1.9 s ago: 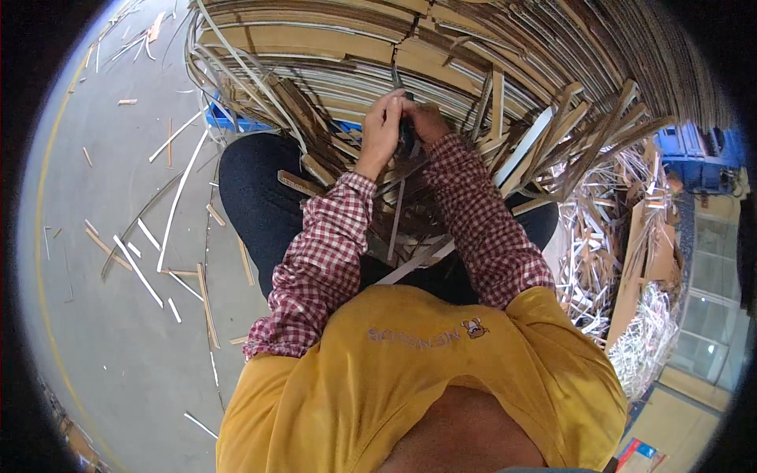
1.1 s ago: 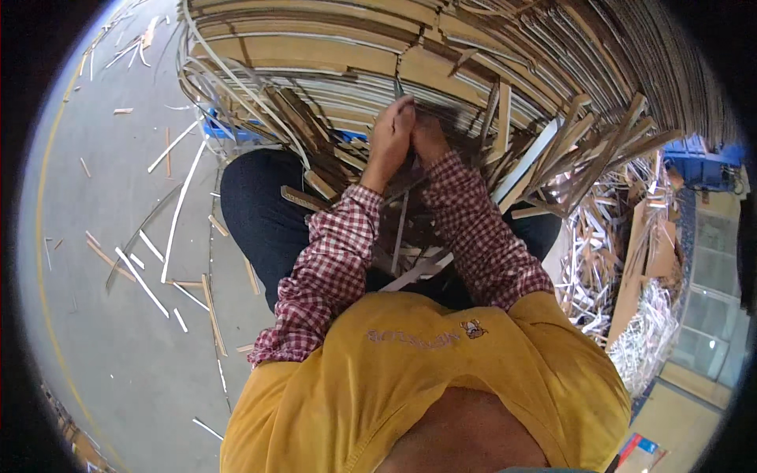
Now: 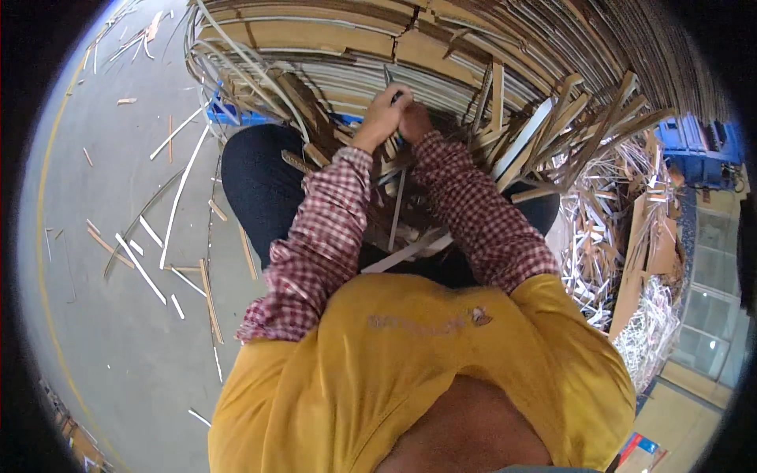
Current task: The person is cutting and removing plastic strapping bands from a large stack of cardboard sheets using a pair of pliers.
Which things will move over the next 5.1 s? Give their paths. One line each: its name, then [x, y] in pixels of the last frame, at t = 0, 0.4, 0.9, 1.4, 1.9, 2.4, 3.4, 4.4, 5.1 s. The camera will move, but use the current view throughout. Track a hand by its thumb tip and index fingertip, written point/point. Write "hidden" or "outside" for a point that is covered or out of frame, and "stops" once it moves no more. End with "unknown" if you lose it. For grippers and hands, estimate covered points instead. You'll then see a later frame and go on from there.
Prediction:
green-handled pliers: [395, 102] [420, 217] [403, 97] [436, 219] [413, 97] [409, 98] [416, 151] [389, 111] [397, 98]
left hand: [414, 104]/[410, 98] [413, 143]/[416, 141] [397, 90]/[398, 88] [407, 130]/[423, 131] [408, 94]/[409, 90] [406, 94]/[406, 86] [431, 150]/[426, 146] [404, 119]/[400, 121] [395, 95]/[396, 90]
right hand: [386, 120]/[395, 124] [412, 207]/[414, 186] [389, 102]/[398, 112] [432, 214]/[431, 206] [402, 103]/[406, 117] [406, 95]/[407, 112] [406, 171]/[409, 161] [393, 128]/[390, 133] [382, 99]/[400, 118]

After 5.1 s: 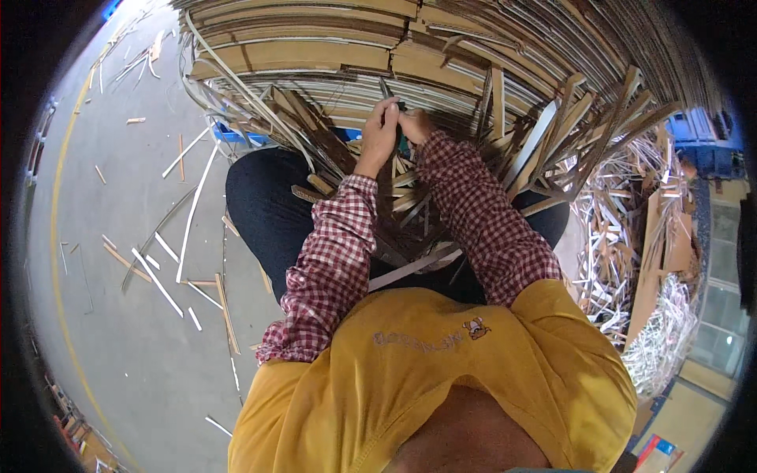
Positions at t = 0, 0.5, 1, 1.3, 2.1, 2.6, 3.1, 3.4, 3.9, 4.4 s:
green-handled pliers: [399, 111] [402, 111] [436, 181] [434, 206] [415, 201] [401, 121] [409, 196] [436, 209] [398, 114] [418, 197]
left hand: [396, 109]/[397, 103] [398, 114]/[402, 108] [437, 164]/[439, 157] [402, 152]/[398, 149] [421, 206]/[404, 199] [403, 118]/[401, 114] [421, 192]/[413, 188] [396, 146]/[392, 149] [395, 112]/[397, 109] [420, 172]/[411, 154]
right hand: [384, 113]/[404, 131] [388, 124]/[394, 128] [423, 190]/[422, 181] [427, 207]/[425, 204] [394, 177]/[395, 176] [393, 123]/[410, 141] [392, 195]/[397, 190] [427, 214]/[437, 219] [389, 114]/[404, 133] [410, 209]/[406, 201]

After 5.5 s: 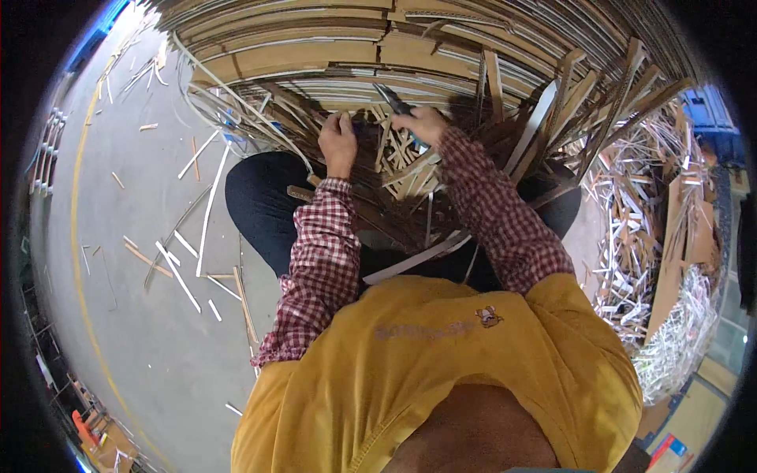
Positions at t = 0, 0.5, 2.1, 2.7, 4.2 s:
green-handled pliers: [401, 110] [411, 162] [417, 166] [402, 116] [438, 218]
left hand: [348, 116]/[344, 119] [354, 120]/[354, 131] [376, 109]/[377, 103] [375, 116]/[376, 117] [405, 149]/[398, 129]
right hand: [394, 121]/[405, 133] [407, 174]/[418, 182] [398, 151]/[403, 160] [392, 119]/[395, 135] [440, 232]/[450, 232]

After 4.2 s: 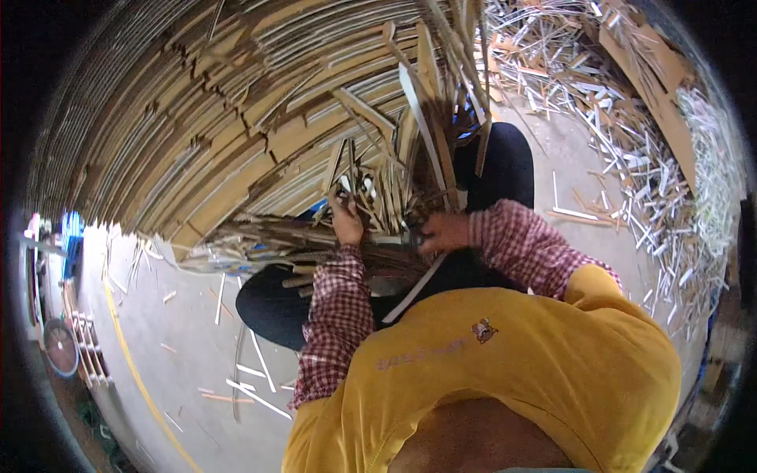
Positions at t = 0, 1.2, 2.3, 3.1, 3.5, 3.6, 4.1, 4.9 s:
green-handled pliers: [413, 239] [328, 183] [323, 182] [363, 205] [331, 185] [339, 186] [415, 228] [332, 190]
left hand: [359, 202]/[343, 191] [326, 192]/[324, 185] [311, 198]/[307, 195] [326, 209]/[339, 214] [323, 191]/[328, 187] [321, 191]/[325, 190] [358, 207]/[364, 209] [321, 189]/[328, 187]
right hand: [420, 249]/[433, 242] [328, 190]/[343, 186] [329, 194]/[337, 194] [363, 216]/[371, 218] [335, 190]/[349, 195] [335, 192]/[345, 192] [404, 237]/[418, 231] [333, 192]/[348, 200]

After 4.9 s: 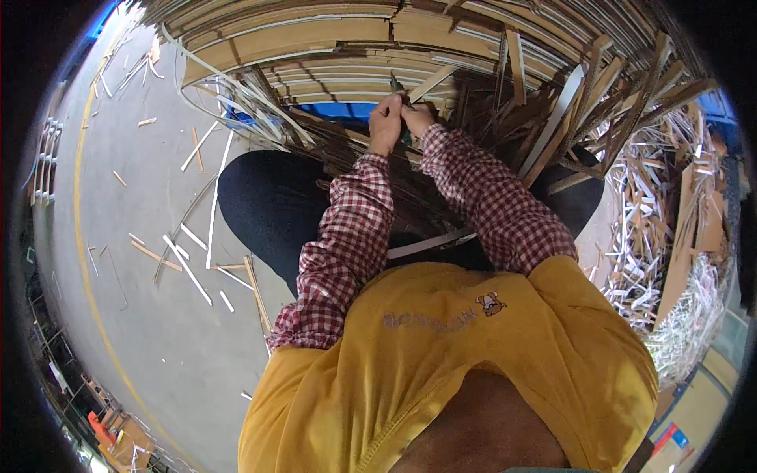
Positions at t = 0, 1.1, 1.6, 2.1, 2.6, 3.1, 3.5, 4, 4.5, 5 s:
green-handled pliers: [402, 101] [431, 151] [404, 116] [405, 206] [409, 114] [416, 174] [428, 113] [406, 94] [466, 174] [397, 110]
left hand: [398, 94]/[402, 95] [356, 84]/[368, 88] [327, 93]/[337, 90] [367, 89]/[369, 87] [337, 103]/[343, 105] [373, 105]/[374, 119] [387, 98]/[383, 95] [400, 91]/[401, 84] [418, 116]/[412, 126] [359, 113]/[367, 117]
right hand: [399, 103]/[406, 120] [416, 140]/[419, 138] [394, 120]/[399, 135] [391, 154]/[397, 152] [405, 117]/[406, 128] [415, 180]/[434, 190] [419, 123]/[425, 139] [398, 97]/[411, 105] [454, 175]/[466, 182] [388, 111]/[391, 128]

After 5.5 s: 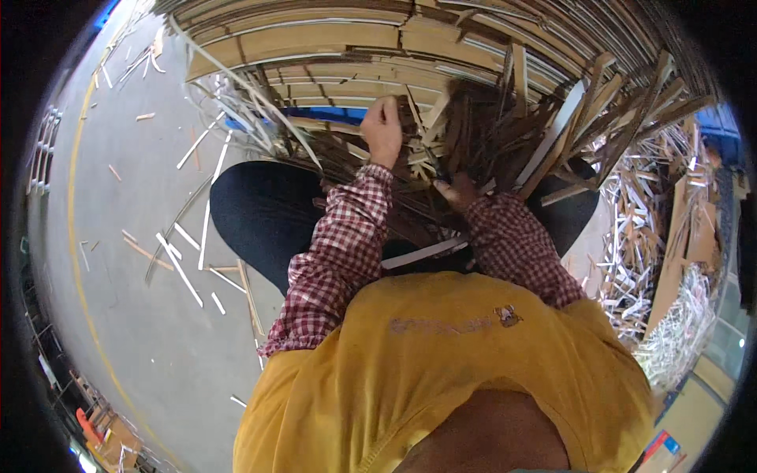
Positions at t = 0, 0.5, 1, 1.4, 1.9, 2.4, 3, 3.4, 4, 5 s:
green-handled pliers: [441, 173] [449, 154] [393, 109] [401, 106] [410, 169] [397, 110] [403, 126] [407, 138] hidden [393, 124]
left hand: [385, 105]/[390, 110] [422, 154]/[428, 157] [370, 113]/[378, 120] [362, 108]/[372, 114] [358, 108]/[362, 114] [386, 104]/[392, 104] [387, 106]/[386, 105] [359, 125]/[361, 126] [367, 103]/[369, 103] [353, 112]/[360, 116]
right hand: [433, 158]/[441, 145] [438, 160]/[448, 174] [387, 108]/[391, 122] [386, 119]/[392, 132] [403, 168]/[415, 184] [386, 106]/[400, 128] [384, 144]/[387, 139] [403, 144]/[403, 156] [407, 176]/[412, 171] [391, 119]/[387, 138]

